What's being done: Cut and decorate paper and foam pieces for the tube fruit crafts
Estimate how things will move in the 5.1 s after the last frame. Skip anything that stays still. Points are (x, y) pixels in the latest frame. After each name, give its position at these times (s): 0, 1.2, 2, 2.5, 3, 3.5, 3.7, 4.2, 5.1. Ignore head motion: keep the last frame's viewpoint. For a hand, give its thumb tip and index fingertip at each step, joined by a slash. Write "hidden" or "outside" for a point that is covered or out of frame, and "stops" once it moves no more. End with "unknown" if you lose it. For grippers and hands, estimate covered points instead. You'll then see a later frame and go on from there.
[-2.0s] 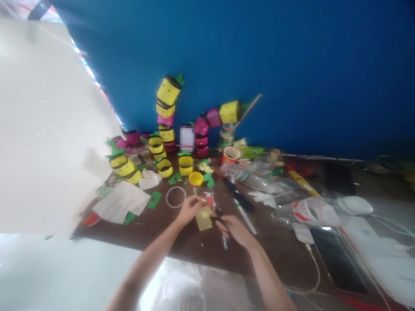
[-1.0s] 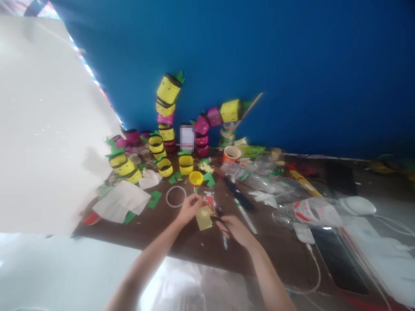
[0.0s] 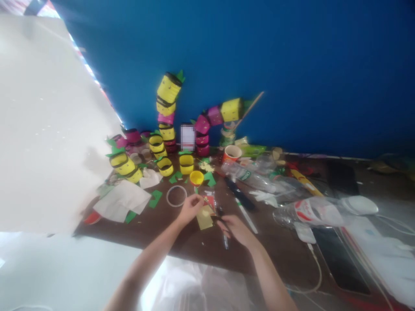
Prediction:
black-handled scissors: (217, 218) (220, 208) (220, 207) (219, 206) (216, 213) stops
left hand: (206, 200)/(204, 204) (209, 208)/(208, 210) (207, 209)/(208, 210) (207, 206)/(208, 208) (203, 199)/(204, 202) (204, 201)/(203, 206) stops
right hand: (217, 218)/(225, 231) (209, 209)/(213, 206) (210, 208)/(214, 206) (209, 205)/(214, 203) (211, 214)/(217, 227) (209, 214)/(215, 227) stops

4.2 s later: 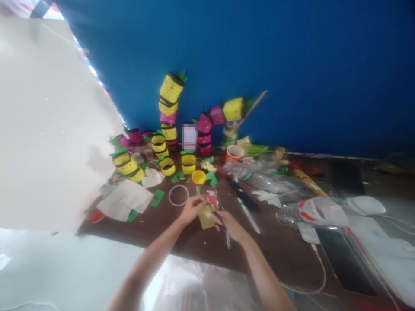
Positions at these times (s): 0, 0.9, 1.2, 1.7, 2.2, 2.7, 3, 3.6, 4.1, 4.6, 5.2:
black-handled scissors: (216, 213) (215, 214) (215, 214) (215, 214) (215, 214) (216, 215) (216, 215) (227, 214) (230, 217) stops
left hand: (207, 202)/(205, 207) (207, 202)/(206, 207) (207, 203)/(205, 207) (205, 203)/(204, 207) (205, 203)/(204, 206) (204, 202)/(203, 206) (203, 202)/(202, 206) (199, 199)/(200, 199) stops
right hand: (210, 214)/(216, 226) (209, 214)/(217, 226) (209, 214)/(218, 226) (210, 215)/(218, 226) (210, 216)/(219, 226) (211, 217)/(220, 227) (212, 217)/(220, 228) (224, 215)/(232, 227) (228, 218)/(235, 230) stops

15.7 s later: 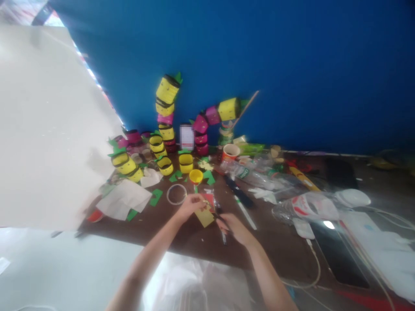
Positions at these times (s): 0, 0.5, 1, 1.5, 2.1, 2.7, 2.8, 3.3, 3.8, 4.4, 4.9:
black-handled scissors: (217, 215) (217, 215) (217, 215) (218, 215) (217, 216) (237, 201) (240, 202) (234, 201) (231, 200) (230, 202) (220, 212)
small pale yellow cutout: (207, 204) (207, 203) (208, 203) (208, 203) (208, 203) (221, 198) (221, 200) (217, 207) (217, 207) (216, 205) (212, 201)
left hand: (208, 204)/(204, 205) (207, 203)/(204, 205) (207, 202)/(205, 205) (208, 201)/(206, 204) (209, 201)/(206, 205) (223, 197)/(220, 198) (222, 199)/(220, 200) (218, 211)/(215, 210) (215, 211)/(215, 212) (217, 207)/(217, 212) (212, 199)/(212, 205)
right hand: (216, 218)/(226, 229) (216, 217)/(225, 228) (216, 217)/(225, 229) (217, 217)/(224, 228) (217, 217)/(224, 229) (230, 207)/(230, 214) (229, 207)/(231, 211) (219, 209)/(221, 207) (218, 207)/(221, 206) (220, 205)/(223, 203) (218, 215)/(222, 226)

